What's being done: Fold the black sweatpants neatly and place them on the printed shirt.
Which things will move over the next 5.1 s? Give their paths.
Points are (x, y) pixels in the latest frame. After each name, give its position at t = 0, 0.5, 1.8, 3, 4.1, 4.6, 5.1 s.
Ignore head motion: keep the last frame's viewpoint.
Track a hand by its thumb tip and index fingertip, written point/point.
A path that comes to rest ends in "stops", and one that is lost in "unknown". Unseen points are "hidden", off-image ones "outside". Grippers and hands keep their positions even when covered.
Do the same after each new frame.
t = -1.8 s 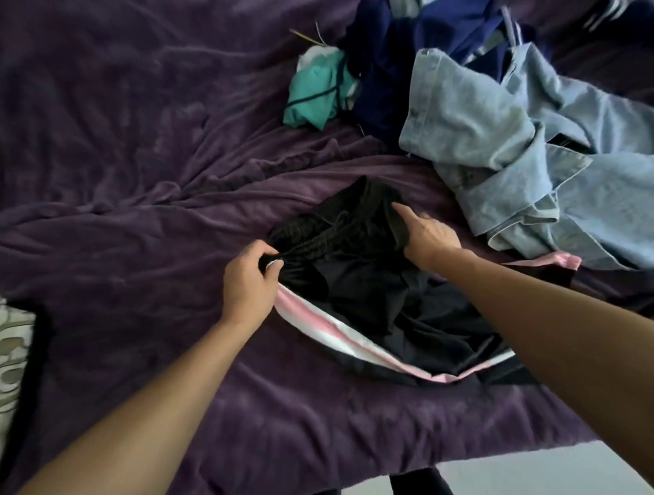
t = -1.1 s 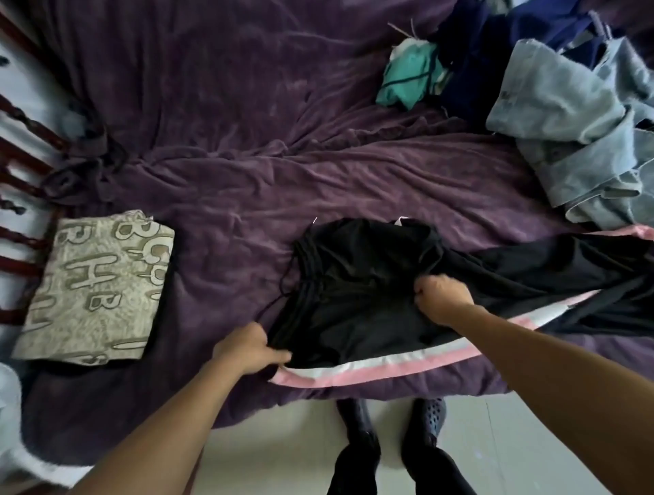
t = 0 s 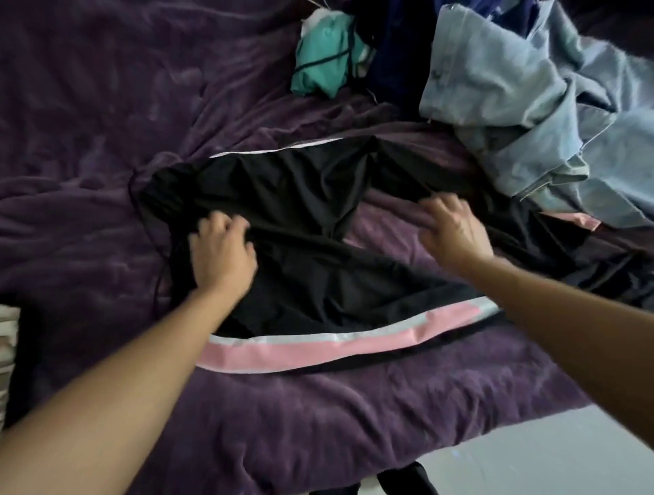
black sweatpants with pink stripes: (373, 278) (373, 315) (467, 210) (436, 310) (418, 303) (443, 302) (484, 312)
left hand: (249, 247)/(244, 231) (298, 368)/(298, 365) (393, 183)/(398, 154) (227, 367)/(237, 333) (514, 343)/(508, 326) (524, 353)/(536, 339) (551, 371)/(543, 367)
right hand: (422, 231)/(423, 205) (434, 382)/(444, 384) (544, 181)/(526, 177) (435, 395)/(423, 364) (625, 292)/(639, 279) (650, 229)/(643, 184) outside

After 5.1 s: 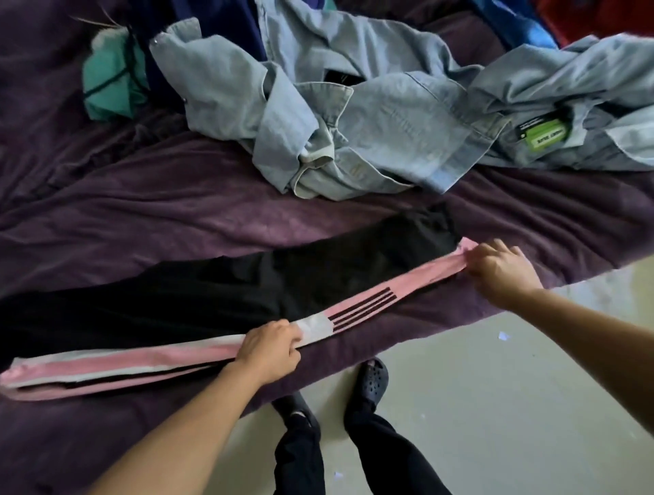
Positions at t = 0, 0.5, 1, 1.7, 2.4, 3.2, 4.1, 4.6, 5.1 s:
black sweatpants with pink stripes: (235, 304) (239, 300) (229, 294) (236, 298) (234, 308) (250, 309) (233, 304) (215, 296) (117, 326)
left hand: (294, 345)/(297, 341) (333, 313)/(326, 303) (307, 269)/(303, 284) (315, 307)/(309, 315) (327, 339)/(324, 331) (340, 320)/(339, 313) (290, 336)/(289, 321) (191, 347)/(190, 331) outside
right hand: (470, 271)/(472, 270) (417, 170)/(422, 166) (450, 252)/(438, 244) (408, 258)/(424, 235) (429, 259)/(437, 257) (481, 296)/(488, 292) (413, 256)/(431, 251) (294, 224)/(307, 216) (21, 335)/(61, 310)

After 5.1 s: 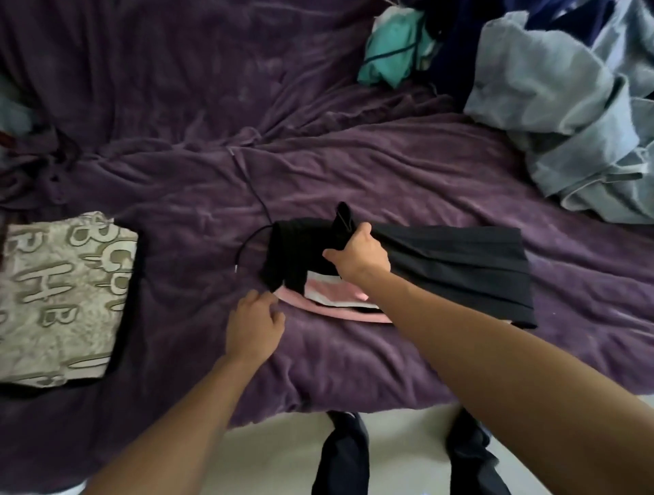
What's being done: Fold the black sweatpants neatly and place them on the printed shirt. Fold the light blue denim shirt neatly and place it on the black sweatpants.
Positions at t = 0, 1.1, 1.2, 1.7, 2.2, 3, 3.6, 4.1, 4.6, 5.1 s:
black sweatpants with pink stripes: (414, 270) (374, 264) (343, 259) (326, 272) (331, 273) (232, 214) (5, 174) (45, 166) (81, 174) (81, 174)
left hand: (273, 314)/(274, 305) (311, 249)/(312, 241) (264, 252)/(265, 247) (316, 246)/(310, 221) (310, 250)/(289, 201) (159, 220)/(152, 200) outside (35, 165)/(22, 139) (61, 174)/(54, 157) (195, 222)/(199, 224)
right hand: (326, 250)/(355, 239) (429, 224)/(446, 211) (362, 223)/(382, 204) (334, 251)/(341, 224) (360, 246)/(385, 217) (272, 195)/(283, 172) (41, 146)/(71, 128) (56, 163)/(46, 125) (111, 182)/(114, 156) (313, 254)/(325, 249)

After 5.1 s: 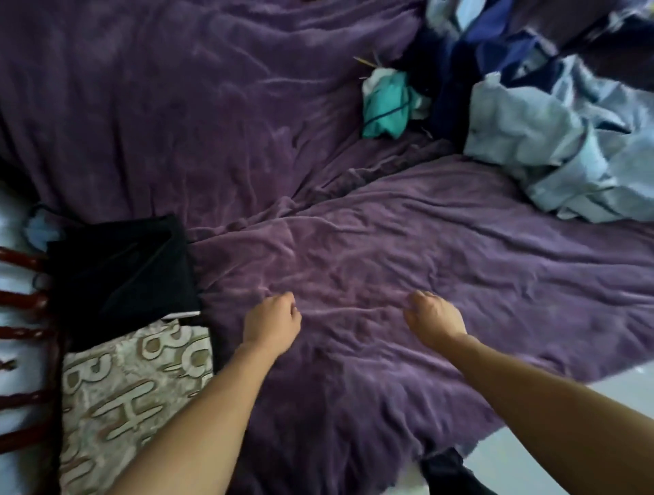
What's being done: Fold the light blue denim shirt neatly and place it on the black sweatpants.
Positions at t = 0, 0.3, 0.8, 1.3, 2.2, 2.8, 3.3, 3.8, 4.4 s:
light blue sleeveless denim shirt: (572, 153) (572, 153) (572, 153) (572, 153) outside (635, 192) (633, 201) (610, 222) outside
left hand: (294, 304)/(292, 303) (440, 316)/(433, 315) (638, 265)/(625, 268) (635, 189)/(619, 189) (584, 162)/(578, 131) (590, 211)/(581, 213) (578, 262)/(569, 264) (560, 301)/(556, 294) outside
right hand: (405, 307)/(408, 299) (564, 321)/(558, 310) outside outside outside outside (622, 197)/(601, 193) (553, 226)/(533, 219) outside

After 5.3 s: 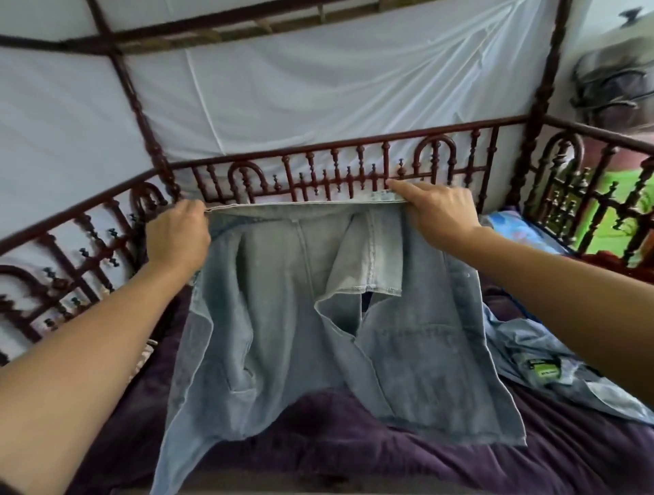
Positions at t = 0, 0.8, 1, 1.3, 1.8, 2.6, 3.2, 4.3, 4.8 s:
light blue sleeveless denim shirt: (332, 322) (305, 317) (310, 331) (315, 340) (319, 356) (309, 368) (337, 362) (297, 357) (303, 367)
left hand: (197, 215)/(194, 215) (261, 259)/(257, 261) (273, 275)/(271, 273) (298, 338)/(296, 339) (280, 445)/(288, 419) (283, 414)/(287, 417) (351, 349)/(353, 353) (314, 302)/(303, 300) (321, 304)/(320, 301)
right hand: (412, 199)/(389, 177) (358, 265)/(358, 267) (346, 275)/(345, 273) (361, 323)/(359, 323) (356, 408)/(346, 400) (369, 420)/(374, 419) (412, 381)/(407, 373) (339, 362)/(346, 363) (355, 372)/(367, 361)

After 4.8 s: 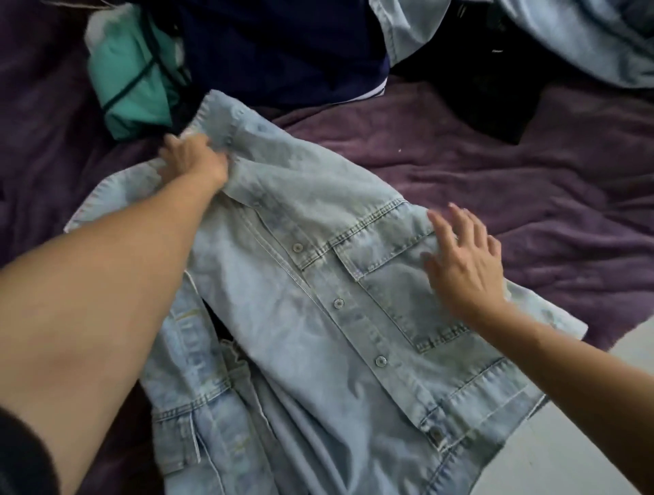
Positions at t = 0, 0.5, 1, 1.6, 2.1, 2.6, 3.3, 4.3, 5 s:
light blue sleeveless denim shirt: (312, 311) (309, 337) (316, 352) (337, 344) (324, 324) (330, 306) (341, 314) (397, 377) (375, 390)
left hand: (223, 151)/(209, 143) (161, 331)/(126, 301) (151, 417)/(150, 409) (96, 279)/(102, 238) (119, 174)/(111, 175) (204, 249)/(191, 211) outside outside (300, 253)/(286, 264)
right hand: (426, 253)/(430, 216) (280, 427)/(283, 419) outside/(281, 490) (401, 372)/(419, 391) (375, 380)/(396, 400) (376, 379)/(378, 339) (503, 336)/(522, 294) (589, 375)/(597, 360) (479, 444)/(448, 401)

